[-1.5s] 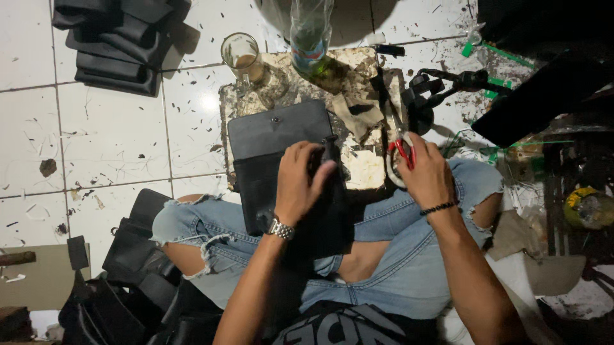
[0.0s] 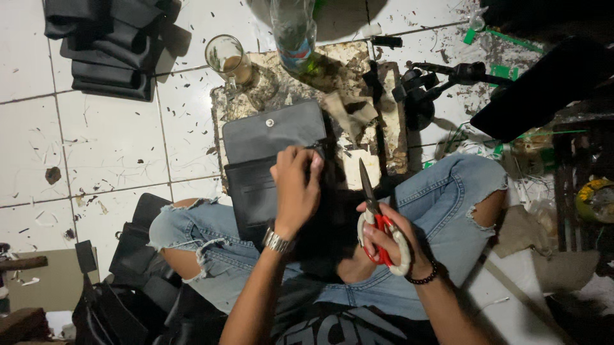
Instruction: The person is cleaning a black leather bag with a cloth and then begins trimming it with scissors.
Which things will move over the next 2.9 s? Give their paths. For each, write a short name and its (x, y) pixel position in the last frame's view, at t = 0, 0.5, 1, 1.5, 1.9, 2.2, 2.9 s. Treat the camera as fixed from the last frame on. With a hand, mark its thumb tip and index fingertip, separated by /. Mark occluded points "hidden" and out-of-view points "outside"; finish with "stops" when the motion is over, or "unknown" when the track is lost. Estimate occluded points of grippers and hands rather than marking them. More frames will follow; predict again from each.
black leather bag: (275, 172) (284, 197) (246, 212) (219, 223) (217, 222) (217, 221) (225, 223)
red and white handled scissors: (377, 218) (351, 257) (298, 244) (279, 258) (272, 257) (272, 255) (298, 247)
left hand: (320, 166)/(319, 170) (270, 200)/(278, 210) (233, 221)/(238, 226) (207, 228)/(210, 235) (197, 231)/(208, 231) (196, 232)/(209, 233) (199, 227)/(214, 234)
right hand: (364, 232)/(357, 215) (360, 279)/(333, 263) (294, 263)/(293, 254) (275, 281)/(263, 261) (273, 279)/(262, 270) (273, 274)/(261, 269) (290, 272)/(286, 242)

